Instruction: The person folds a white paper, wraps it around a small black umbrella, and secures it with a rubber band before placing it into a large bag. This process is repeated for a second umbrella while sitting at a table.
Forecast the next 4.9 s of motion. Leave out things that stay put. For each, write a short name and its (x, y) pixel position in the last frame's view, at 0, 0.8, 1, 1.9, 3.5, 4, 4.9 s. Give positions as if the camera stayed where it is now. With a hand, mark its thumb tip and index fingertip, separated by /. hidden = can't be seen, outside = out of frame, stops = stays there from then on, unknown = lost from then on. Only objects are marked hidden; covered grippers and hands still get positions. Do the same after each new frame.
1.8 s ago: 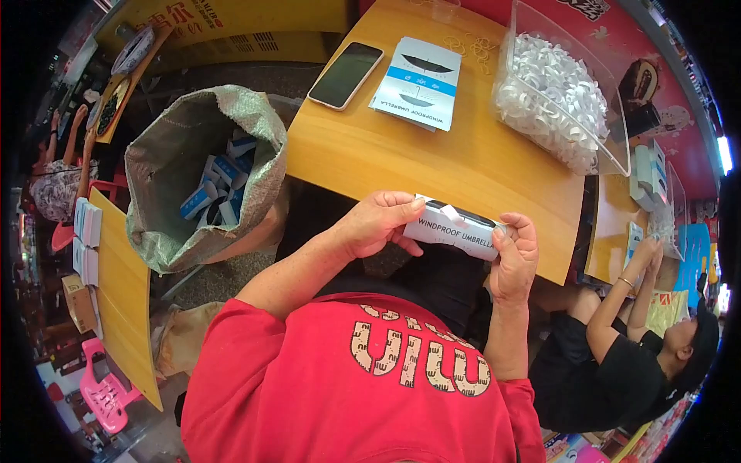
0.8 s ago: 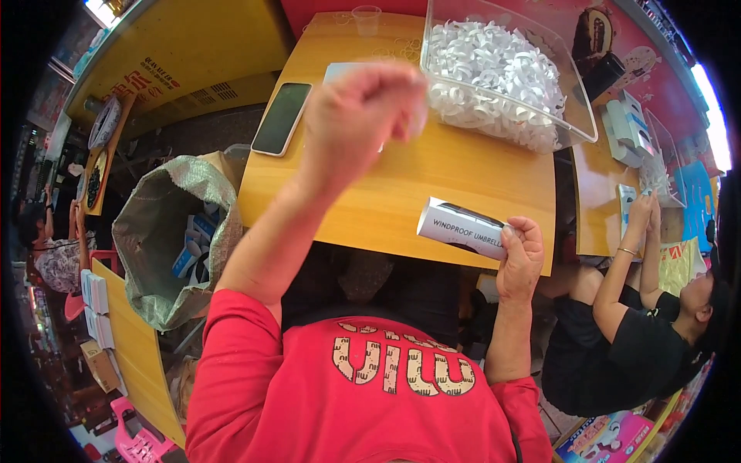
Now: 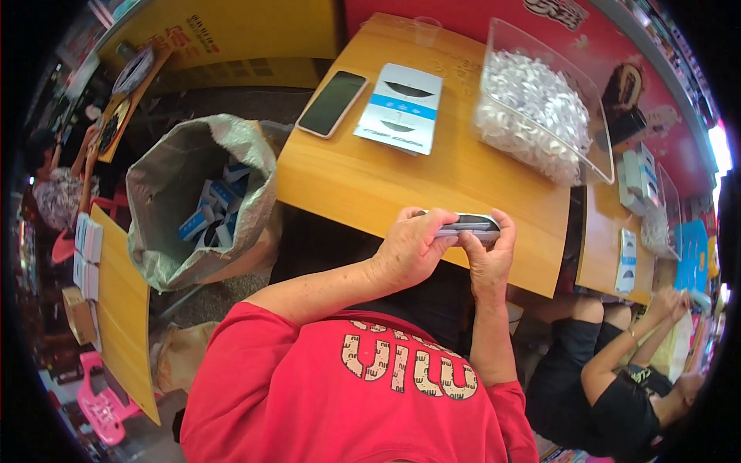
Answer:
large green woven sack: (204, 203) (197, 200) (169, 192) (214, 205) (207, 194) (199, 223) (201, 196)
left hand: (452, 242)/(455, 217) (223, 250)/(215, 247) (158, 214)/(156, 221) (164, 241)/(156, 244) (135, 224)/(124, 215) (233, 155)/(240, 139) (171, 247)/(170, 229)
right hand: (463, 233)/(491, 213) (429, 241)/(425, 231) (416, 237)/(411, 225) (270, 182)/(279, 170) (276, 166)/(280, 146) (247, 254)/(243, 231) (234, 141)/(233, 133)

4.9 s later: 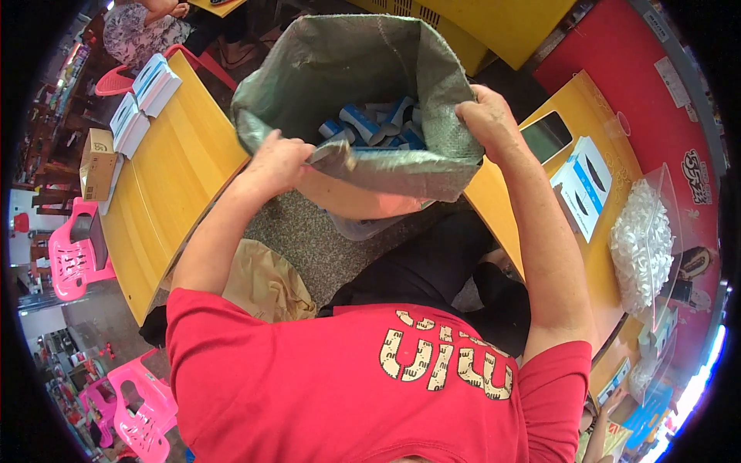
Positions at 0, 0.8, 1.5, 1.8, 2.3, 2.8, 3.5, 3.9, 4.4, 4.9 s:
large green woven sack: (359, 122) (381, 131) (385, 161) (387, 157) (364, 132) (378, 143) (366, 139) stops
printed umbrella paper sleeve: (586, 185) (586, 185) (586, 185) (586, 185) (586, 185) (586, 185) (594, 188) (650, 234) (590, 195) (598, 291)
left hand: (297, 159)/(309, 138) (294, 208)/(309, 201) (343, 286)/(347, 278) (356, 292)/(392, 253) (403, 211)/(403, 187) (393, 210)/(381, 158) (567, 198)/(564, 197) (642, 213)/(634, 207) (570, 210)/(565, 210) (586, 257)/(578, 256)
right hand: (462, 108)/(455, 94) (520, 120)/(516, 98) (489, 73)/(499, 53) (532, 141)/(538, 115) (570, 362)/(573, 349) (547, 390)/(551, 379) (523, 387)/(526, 375) (547, 373)/(551, 361) (535, 361)/(538, 350) (581, 316)/(584, 304)

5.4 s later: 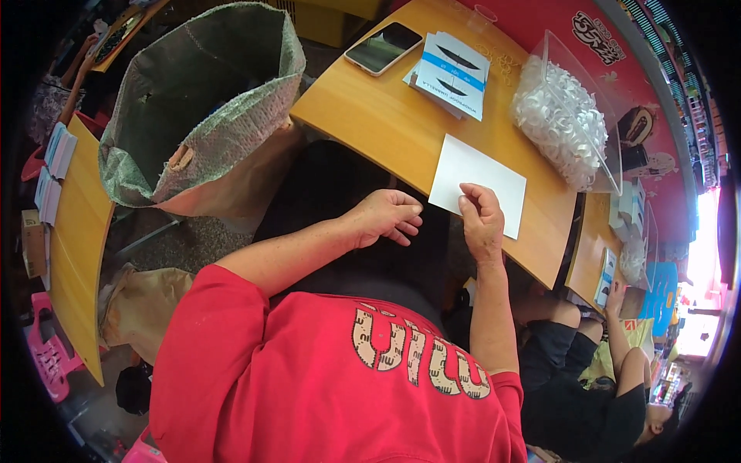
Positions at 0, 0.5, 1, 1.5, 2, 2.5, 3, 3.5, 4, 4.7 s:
printed umbrella paper sleeve: (478, 185) (475, 195) (476, 191) (476, 191) (476, 190) (479, 191) (475, 186) (424, 274) (443, 285) (446, 266)
left hand: (421, 207)/(421, 212) (431, 213)/(431, 219) (430, 220)/(431, 226) (432, 214)/(436, 224) (432, 223)/(430, 221) (431, 218)/(431, 225) (437, 217)/(442, 223) (415, 228)/(436, 201) (410, 291)/(436, 294) (407, 254)/(394, 250)
right hand: (465, 200)/(465, 189) (447, 215)/(446, 210) (440, 216)/(443, 216) (445, 214)/(445, 213) (442, 218)/(446, 222) (444, 218)/(447, 218) (462, 218)/(464, 196) (448, 329)/(456, 324) (468, 273)/(478, 245) (462, 280)/(489, 255)

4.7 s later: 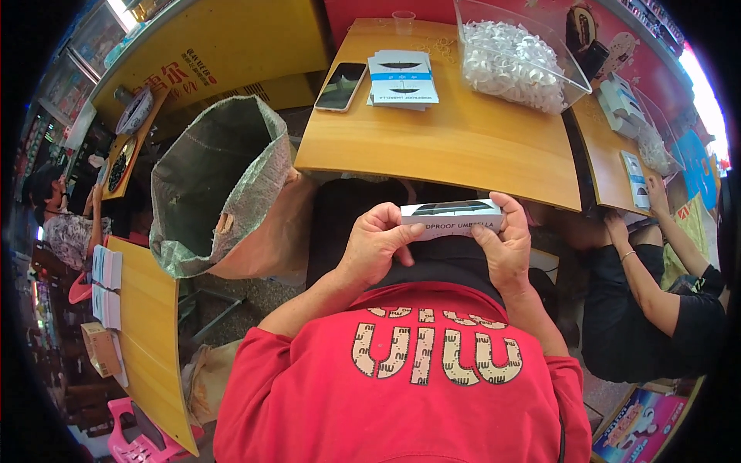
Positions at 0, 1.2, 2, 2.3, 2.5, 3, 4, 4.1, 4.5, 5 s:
printed umbrella paper sleeve: (452, 219) (449, 230) (448, 236) (444, 237) (443, 236) (443, 235) (425, 233) (425, 235) (427, 242) (443, 258)
left hand: (418, 224)/(408, 227) (422, 234)/(435, 224) (427, 240)/(441, 233) (427, 242)/(440, 233) (428, 243)/(436, 231) (427, 238)/(434, 228) (406, 231)/(413, 221) (406, 230)/(413, 221) (409, 233)/(418, 223) (424, 249)/(432, 242)
right hand: (476, 228)/(490, 197) (477, 233)/(480, 212) (476, 236)/(480, 218) (474, 238)/(478, 219) (470, 237)/(475, 221) (469, 237)/(473, 221) (479, 252)/(473, 244) (478, 257)/(471, 248) (470, 275)/(468, 269) (458, 240)/(454, 238)

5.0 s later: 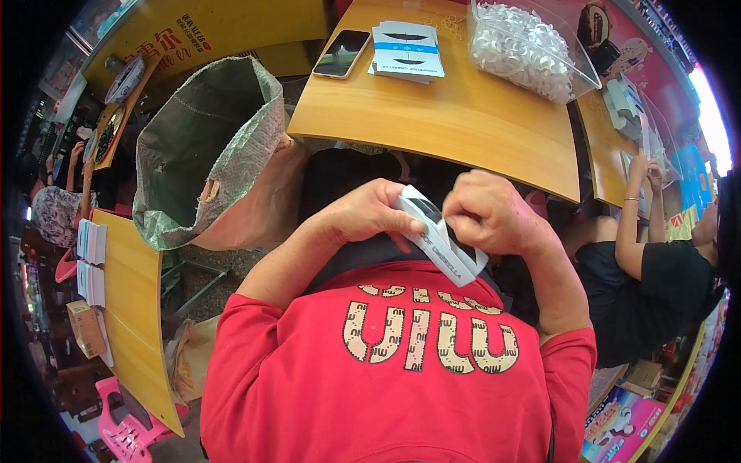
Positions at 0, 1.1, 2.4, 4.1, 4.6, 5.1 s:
printed umbrella paper sleeve: (441, 237) (445, 171) (456, 190) hidden hidden hidden
white tape backing strip: (448, 228) (417, 163) (560, 23) hidden hidden hidden
left hand: (421, 227)/(430, 220) (425, 167)/(432, 163) (443, 179)/(450, 186) (161, 164)/(160, 163) (383, 84)/(382, 84) (390, 70)/(387, 73)
right hand: (458, 219)/(455, 217) (472, 181)/(490, 143) (553, 21)/(549, 18) (481, 157)/(475, 147) (499, 137)/(496, 131) (502, 132)/(498, 128)

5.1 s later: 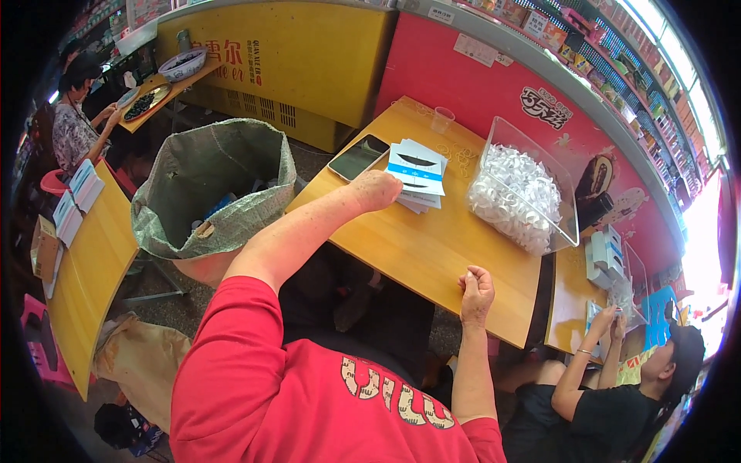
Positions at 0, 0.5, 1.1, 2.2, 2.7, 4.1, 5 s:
printed umbrella paper sleeve: (416, 171) (435, 192) (443, 284) (443, 277) stops
left hand: (392, 190)/(389, 192) (370, 178)/(373, 187) (391, 290)/(396, 294) (402, 298)/(407, 303) stops
right hand: (470, 273)/(468, 268) (490, 282)/(490, 275) (412, 286)/(410, 281) (411, 295)/(416, 298) (413, 299)/(418, 301) (411, 298)/(414, 300) (432, 302)/(424, 283)

